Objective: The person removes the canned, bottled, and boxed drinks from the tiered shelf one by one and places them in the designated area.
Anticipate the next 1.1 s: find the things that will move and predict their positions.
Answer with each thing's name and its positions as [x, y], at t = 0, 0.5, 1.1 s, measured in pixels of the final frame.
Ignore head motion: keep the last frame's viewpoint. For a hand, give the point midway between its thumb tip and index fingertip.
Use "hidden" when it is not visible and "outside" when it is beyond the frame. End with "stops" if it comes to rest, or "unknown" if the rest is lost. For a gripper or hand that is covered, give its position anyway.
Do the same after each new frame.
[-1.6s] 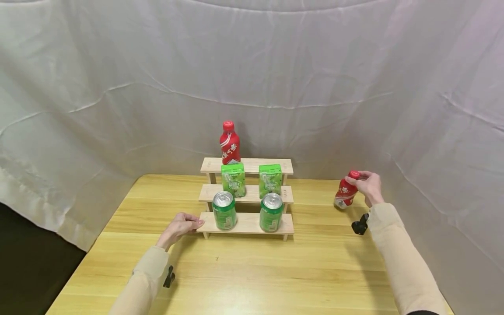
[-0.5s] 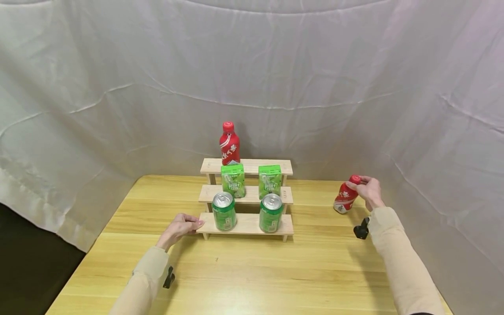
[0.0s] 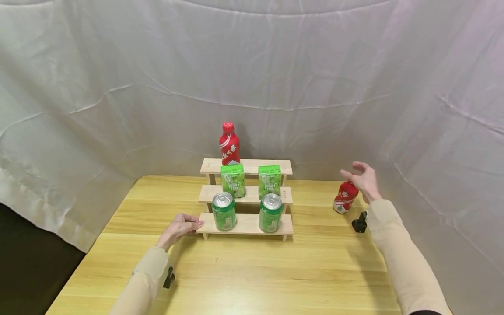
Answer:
right hand: [348, 166] [324, 140] [271, 124]

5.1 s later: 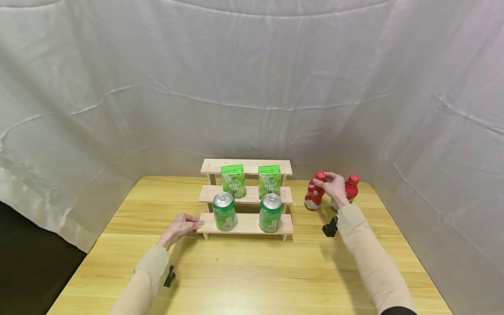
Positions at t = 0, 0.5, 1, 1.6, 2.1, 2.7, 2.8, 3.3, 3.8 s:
green drink carton: [269, 181] [269, 181] [269, 181] [269, 181] [269, 181] [269, 181] [270, 181] [282, 182] [309, 189]
right hand: [319, 176] [319, 177] [317, 167] [290, 164] [275, 170] [273, 171] [274, 171] [288, 170] [316, 177]

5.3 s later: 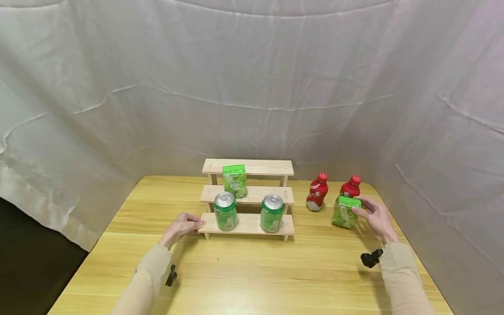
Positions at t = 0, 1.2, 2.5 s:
right hand: [355, 203] [359, 197] [282, 161]

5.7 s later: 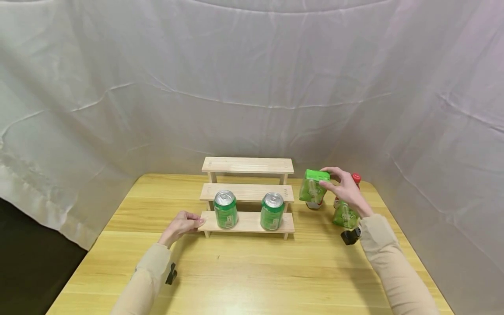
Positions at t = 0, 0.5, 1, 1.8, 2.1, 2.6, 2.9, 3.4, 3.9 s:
green drink carton: [314, 187] [317, 199] [316, 204] stops
right hand: [321, 177] [321, 189] [319, 194] [320, 198] [321, 198] [323, 198] [324, 197] [313, 204] [286, 209]

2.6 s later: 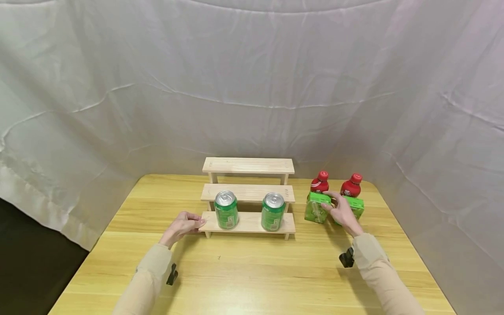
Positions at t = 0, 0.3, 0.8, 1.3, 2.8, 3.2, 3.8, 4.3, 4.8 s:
green soda can: [272, 213] [272, 213] [272, 213] [272, 213] [283, 213] [302, 213] [334, 218] [347, 222] [351, 225]
right hand: [324, 198] [325, 197] [314, 204] [286, 209] [283, 206] [305, 207] [337, 211] [349, 216] [354, 219]

